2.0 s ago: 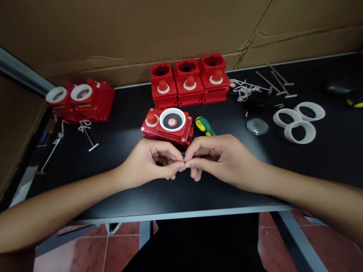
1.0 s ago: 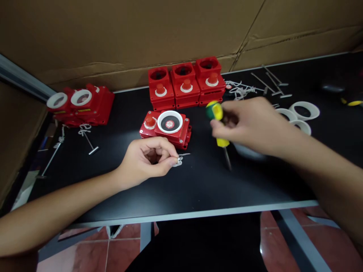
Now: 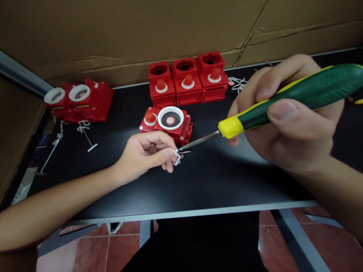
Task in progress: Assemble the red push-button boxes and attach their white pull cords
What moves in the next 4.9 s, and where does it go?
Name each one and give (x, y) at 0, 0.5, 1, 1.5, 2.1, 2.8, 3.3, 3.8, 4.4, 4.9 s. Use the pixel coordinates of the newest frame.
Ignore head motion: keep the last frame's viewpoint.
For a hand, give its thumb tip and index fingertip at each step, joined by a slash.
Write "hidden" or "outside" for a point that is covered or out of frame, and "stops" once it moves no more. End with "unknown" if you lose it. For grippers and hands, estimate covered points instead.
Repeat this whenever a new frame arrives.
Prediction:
green and yellow screwdriver: (267, 112) (261, 112) (251, 112) (246, 115) (244, 120) (226, 133) (220, 142) (227, 147) (234, 139) (232, 138)
white pull cord: (179, 157) (178, 153) (176, 156) (175, 155) (177, 158) (179, 158) (178, 156) (182, 159) (187, 155) (187, 154)
left hand: (182, 154)/(173, 157) (180, 145)/(168, 147) (180, 147)/(165, 150) (180, 146)/(164, 149) (182, 155)/(169, 152) (176, 150)/(173, 151) (174, 147)/(171, 147) (178, 157)/(179, 155) (169, 139)/(168, 117) (170, 138)/(166, 118)
right hand: (257, 111)/(266, 103) (236, 122)/(249, 115) (245, 116)/(247, 111) (241, 119)/(244, 114) (231, 128)/(243, 117) (218, 144)/(211, 139) (212, 142)/(200, 149) (223, 159)/(208, 153) (230, 149)/(219, 145) (229, 145)/(219, 141)

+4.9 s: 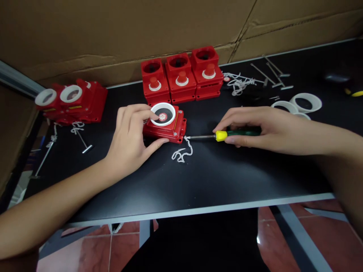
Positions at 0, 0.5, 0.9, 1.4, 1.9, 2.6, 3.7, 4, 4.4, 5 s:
red push-button box with white ring: (162, 122) (161, 124) (160, 130) (160, 131) (160, 132) (163, 133) stops
left hand: (165, 137)/(159, 117) (168, 139)/(155, 120) (172, 144)/(151, 129) (171, 141)/(152, 132) (172, 142)/(152, 132) (171, 144)/(156, 133) stops
right hand: (223, 143)/(214, 139) (221, 144)/(214, 138) (220, 140)/(222, 130) (220, 144)/(223, 133) (221, 142)/(219, 135) (221, 144)/(224, 136) (221, 145)/(224, 139) (219, 146)/(222, 144) (220, 146)/(224, 136) (221, 144)/(221, 141)

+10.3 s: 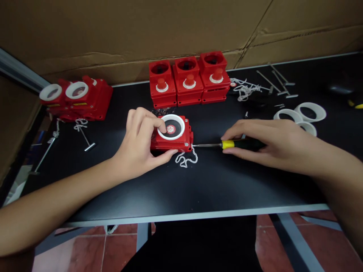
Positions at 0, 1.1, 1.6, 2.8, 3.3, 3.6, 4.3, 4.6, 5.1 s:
green and yellow screwdriver: (232, 144) (231, 144) (230, 143) (232, 138) (230, 139) (229, 138) (228, 138) (227, 139) (221, 142)
red push-button box with white ring: (168, 134) (168, 134) (168, 134) (165, 125) (167, 125) (166, 124) (168, 132) (168, 133) (170, 135)
left hand: (172, 144)/(163, 135) (172, 144)/(163, 134) (171, 143)/(164, 132) (173, 155)/(178, 154) (166, 139)/(161, 115) (161, 137)/(159, 114) (165, 142)/(158, 121) (165, 144)/(162, 123) (170, 148)/(183, 147)
right hand: (226, 151)/(222, 147) (226, 151)/(224, 146) (225, 150)/(222, 147) (224, 143)/(222, 139) (221, 144)/(220, 141) (222, 141)/(220, 139) (222, 145)/(217, 144) (220, 146)/(216, 145) (213, 148)/(211, 147)

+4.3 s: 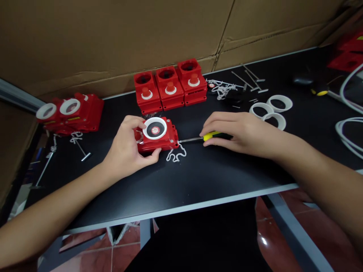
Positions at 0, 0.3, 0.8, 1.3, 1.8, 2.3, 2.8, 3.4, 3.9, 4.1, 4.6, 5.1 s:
green and yellow screwdriver: (210, 135) (209, 136) (205, 139) (205, 143) (210, 136) (211, 134) (217, 135) stops
red push-button box with white ring: (156, 135) (155, 137) (158, 138) (157, 139) (152, 132) (141, 131) stops
white pull cord: (176, 155) (177, 157) (174, 163) (169, 152) stops
left hand: (155, 145)/(146, 127) (156, 147)/(149, 128) (161, 150)/(172, 148) (152, 148)/(170, 150) (156, 145)/(170, 143) (160, 159)/(160, 160) (151, 155)/(162, 151) (156, 154)/(163, 151) (155, 151)/(150, 154) (149, 150)/(151, 154) (151, 153)/(153, 158) (161, 154)/(155, 163)
right hand: (205, 142)/(201, 141) (204, 143)/(201, 143) (198, 146)/(197, 145) (199, 149)/(199, 147) (204, 141)/(204, 139) (204, 138)/(206, 136) (292, 31)/(280, 51) (246, 67)/(247, 66) (242, 73)/(241, 76) (246, 75)/(243, 81) (246, 77)/(243, 82) (249, 79)/(247, 78)

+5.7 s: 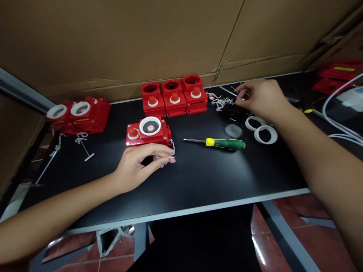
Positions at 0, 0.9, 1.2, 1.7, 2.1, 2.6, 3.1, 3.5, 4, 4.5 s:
small metal T-shaped hammer: (229, 91) (190, 136) (180, 150) (177, 159) (177, 158) (177, 157) (179, 157) (180, 156) (179, 160) (183, 157)
left hand: (167, 160)/(172, 155) (169, 154)/(162, 162) (173, 155)/(165, 158) (173, 154)/(165, 160) (172, 153)/(164, 159) (174, 153)/(163, 160) (174, 154)/(164, 159) (174, 154)/(168, 157) (173, 161)/(167, 162) (174, 174)/(172, 174)
right hand: (233, 97)/(234, 94) (194, 144)/(191, 152) (186, 154)/(186, 156) (186, 163)/(186, 168) (186, 161)/(187, 165) (186, 161)/(189, 165) (188, 160)/(191, 165) (189, 159)/(194, 165) (189, 162)/(195, 169) (192, 159)/(195, 163)

